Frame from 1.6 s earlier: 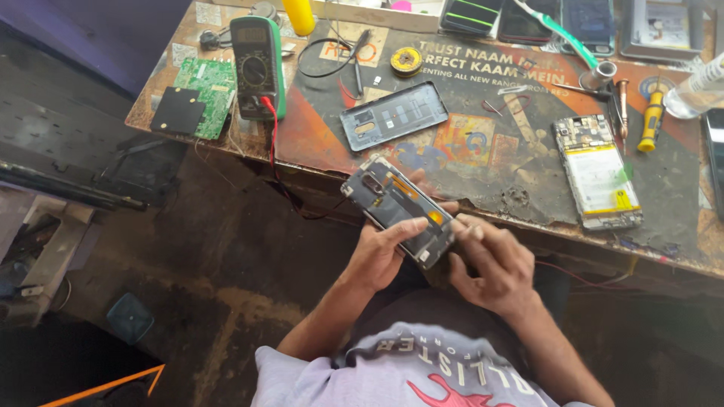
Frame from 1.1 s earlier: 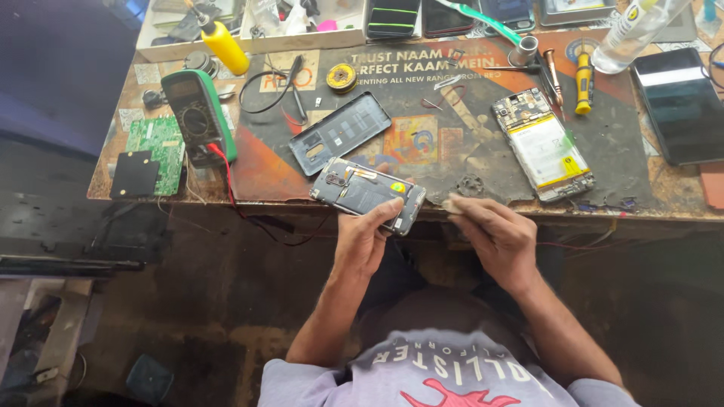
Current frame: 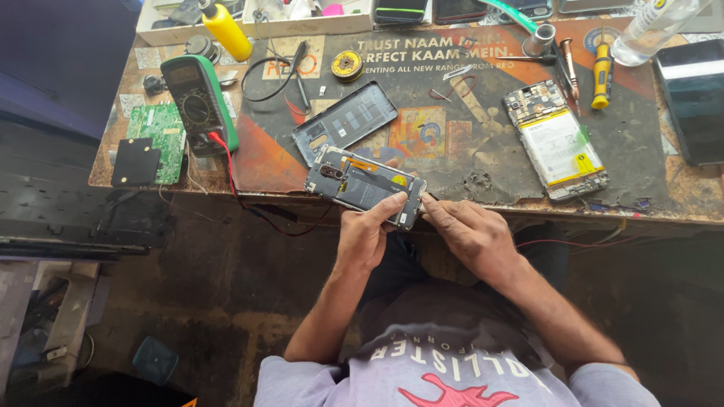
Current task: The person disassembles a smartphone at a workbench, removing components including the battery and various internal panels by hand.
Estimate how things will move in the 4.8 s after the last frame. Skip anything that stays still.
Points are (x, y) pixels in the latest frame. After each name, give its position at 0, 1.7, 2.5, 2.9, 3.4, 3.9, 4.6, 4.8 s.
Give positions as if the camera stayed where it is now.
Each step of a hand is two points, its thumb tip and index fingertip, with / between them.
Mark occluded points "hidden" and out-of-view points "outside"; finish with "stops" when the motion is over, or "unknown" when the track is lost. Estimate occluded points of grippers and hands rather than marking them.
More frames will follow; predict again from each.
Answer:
black smartphone with open back: (366, 188) (432, 147) (445, 138) (429, 147) (436, 146) stops
red charging cable: (536, 242) hidden hidden (507, 237) (506, 232) stops
left hand: (401, 198)/(393, 166) (391, 143)/(386, 130) (403, 153)/(396, 129) (399, 137)/(399, 124) (408, 134)/(409, 119) (409, 136)/(408, 123) stops
right hand: (436, 221)/(426, 195) (469, 183)/(470, 165) (489, 183)/(479, 160) (466, 184)/(462, 170) (469, 184)/(465, 170) stops

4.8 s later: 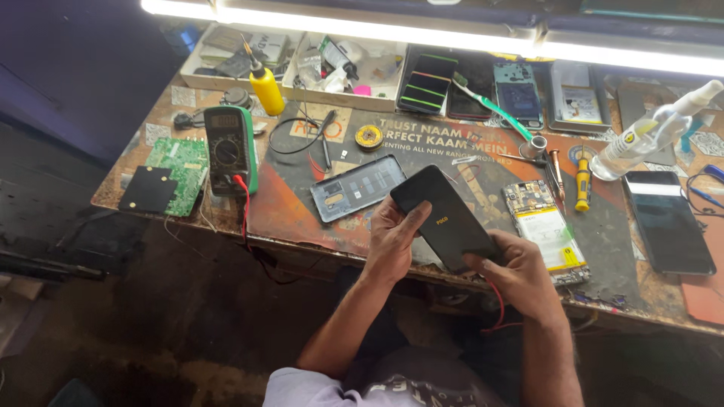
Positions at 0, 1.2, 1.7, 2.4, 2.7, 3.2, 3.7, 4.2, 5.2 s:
red charging cable: (500, 304) (513, 316) (503, 311) stops
right hand: (469, 260)/(467, 246) (472, 261)/(468, 246) (470, 265)/(467, 243) (470, 264)/(468, 244) (470, 265)/(467, 246) (477, 263)/(470, 249) (491, 245)/(474, 247) (494, 244)/(476, 249) (473, 261)/(469, 246)

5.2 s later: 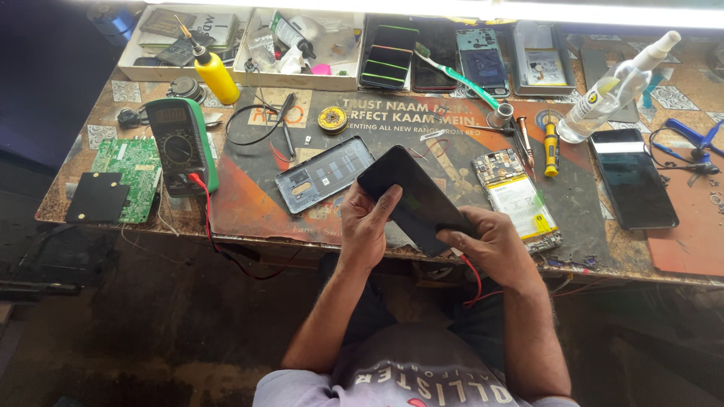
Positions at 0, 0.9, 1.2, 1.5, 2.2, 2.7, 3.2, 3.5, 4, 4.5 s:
red charging cable: (477, 280) (477, 280) (478, 283) (477, 282) (478, 280) (478, 281) (475, 277) (476, 279) (477, 280) (497, 287)
right hand: (444, 236)/(439, 221) (444, 237)/(440, 224) (443, 238)/(440, 224) (443, 238)/(439, 223) (444, 236)/(441, 223) (445, 232)/(440, 219) (443, 232)/(439, 222) (443, 232)/(439, 219) (442, 231)/(438, 218) (456, 225)/(457, 207)

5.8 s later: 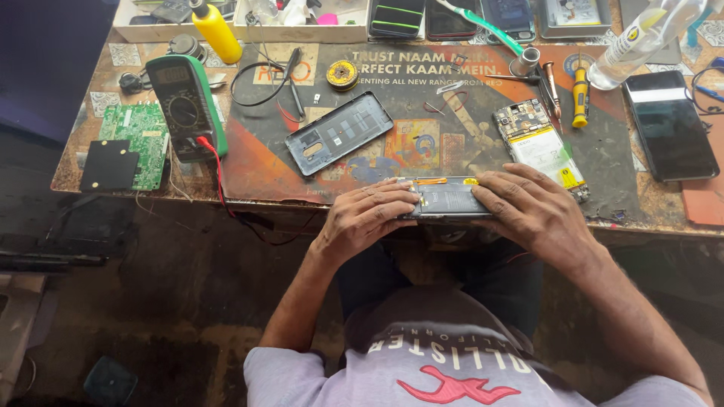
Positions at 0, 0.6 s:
black smartphone with open back: (443, 197) (433, 174)
red charging cable: (517, 257) (551, 238)
left hand: (413, 223)/(412, 204) (414, 178)/(405, 163)
right hand: (483, 221)/(477, 187) (449, 162)/(446, 157)

